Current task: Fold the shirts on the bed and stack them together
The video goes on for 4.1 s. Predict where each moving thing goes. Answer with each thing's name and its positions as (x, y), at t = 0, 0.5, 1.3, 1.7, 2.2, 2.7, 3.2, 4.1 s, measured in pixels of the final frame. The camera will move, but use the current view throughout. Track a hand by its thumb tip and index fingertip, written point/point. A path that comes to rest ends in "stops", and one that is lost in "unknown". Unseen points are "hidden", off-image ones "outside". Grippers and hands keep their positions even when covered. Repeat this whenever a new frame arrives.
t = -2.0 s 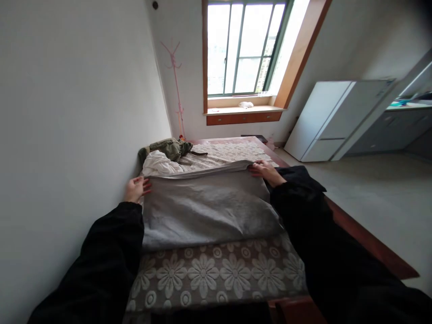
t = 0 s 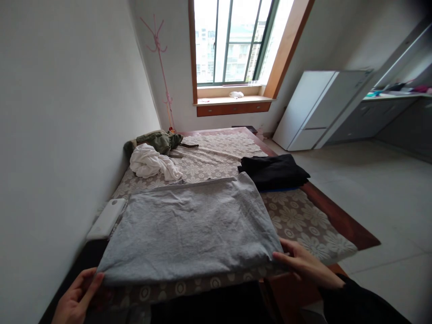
gray shirt: (190, 232) (191, 234) (194, 237) (194, 239) (195, 237) (219, 234) (213, 236) (212, 233)
left hand: (108, 276)/(100, 273) (111, 269)/(103, 269) (109, 274)/(90, 288) (103, 293)/(86, 297) (105, 275)/(84, 278) (193, 229)/(190, 227) (237, 269)/(248, 274) (239, 287)/(247, 300)
right hand: (272, 254)/(269, 252) (278, 264)/(276, 263) (281, 251)/(283, 254) (283, 250)/(286, 233) (283, 244)/(284, 234) (242, 245)/(237, 224) (217, 212)/(214, 197) (209, 192)/(216, 192)

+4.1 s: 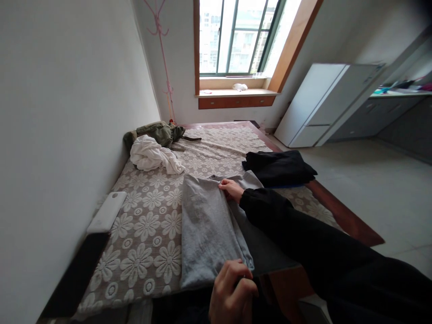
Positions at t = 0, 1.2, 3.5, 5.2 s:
gray shirt: (217, 229) (244, 222) (240, 248) (239, 249)
left hand: (247, 285)/(257, 298) (266, 282)/(277, 285) unknown
right hand: (214, 187)/(221, 187) (251, 184)/(249, 168) (235, 254)/(221, 227) (293, 284)/(273, 277)

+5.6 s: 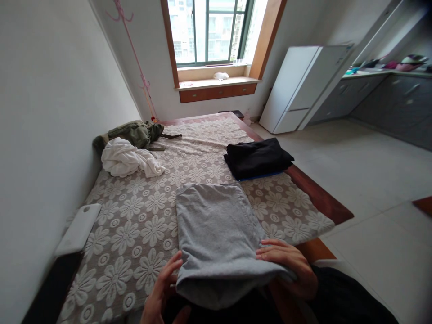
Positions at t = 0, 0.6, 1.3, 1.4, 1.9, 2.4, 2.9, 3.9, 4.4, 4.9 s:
gray shirt: (219, 243) (220, 237) (213, 214) (213, 211) (210, 209) (212, 211) (210, 211) (279, 204) (292, 124) (268, 145)
left hand: (186, 307)/(181, 268) (190, 287)/(199, 269) (179, 196)/(180, 201) (181, 195)/(182, 199) (191, 201)/(190, 199) (208, 220)/(203, 197) (189, 224)/(172, 205) (272, 195)/(289, 217) (252, 121)/(261, 113) (238, 154)/(238, 146)
right hand: (275, 279)/(261, 263) (281, 272)/(266, 260) (231, 193)/(234, 174) (233, 195)/(236, 172) (228, 203)/(219, 191) (224, 208)/(219, 190) (236, 209)/(245, 185) (266, 208)/(249, 207) (298, 138)/(292, 134) (278, 142)/(278, 136)

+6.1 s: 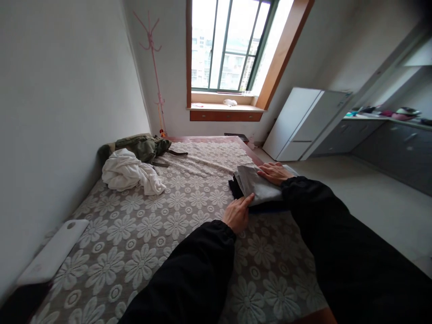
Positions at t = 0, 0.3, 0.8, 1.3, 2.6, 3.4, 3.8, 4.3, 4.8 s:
white T-shirt with dark print: (130, 172) (130, 172) (130, 172) (130, 172) (199, 231) (182, 261) (170, 271) (169, 229) (177, 224)
left hand: (248, 210)/(256, 195) (247, 210)/(255, 194) (249, 212)/(255, 196) (247, 214)/(253, 198) (224, 290)/(226, 278) (113, 217)/(125, 221) (117, 209)/(117, 178) (89, 227)/(103, 211) (139, 219)/(145, 208)
right hand: (259, 173)/(258, 173) (261, 173)/(260, 169) (237, 175)/(232, 172) (243, 174)/(242, 165) (205, 235)/(204, 209) (232, 251)/(234, 253) (186, 311)/(182, 305) (229, 256)/(228, 245) (208, 243)/(206, 233)

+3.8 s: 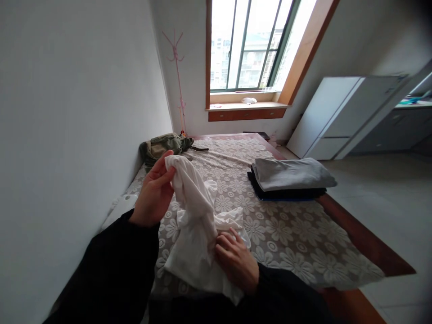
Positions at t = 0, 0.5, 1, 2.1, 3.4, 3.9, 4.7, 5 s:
white T-shirt with dark print: (199, 234) (196, 206) (201, 206) (210, 171) (264, 224) (240, 229) (218, 234) (219, 234)
left hand: (177, 167)/(173, 152) (149, 189)/(155, 181) (175, 194)/(178, 188) (122, 145)/(126, 141) (150, 263)/(163, 245) unknown
right hand: (213, 260)/(210, 255) (248, 220)/(247, 212) (229, 217)/(227, 210) (318, 96)/(313, 97) (353, 8)/(349, 43) (188, 204)/(176, 192) (261, 223)/(253, 210) (263, 227)/(253, 212)

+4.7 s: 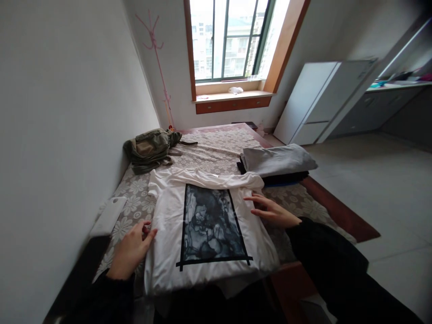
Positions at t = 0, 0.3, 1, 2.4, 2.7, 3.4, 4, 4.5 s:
white T-shirt with dark print: (211, 227) (211, 226) (207, 239) stops
left hand: (154, 229)/(152, 227) (151, 239)/(155, 236) (184, 199)/(187, 200) (192, 186)/(196, 180) (202, 195)/(207, 188) (203, 197)/(206, 188) (199, 194)/(203, 186) (176, 188)/(176, 187)
right hand: (250, 212)/(243, 200) (252, 215)/(243, 201) (229, 187)/(230, 189) (227, 187)/(223, 182) (228, 190)/(222, 188) (229, 185)/(226, 183) (230, 184)/(227, 179) (233, 187)/(233, 189)

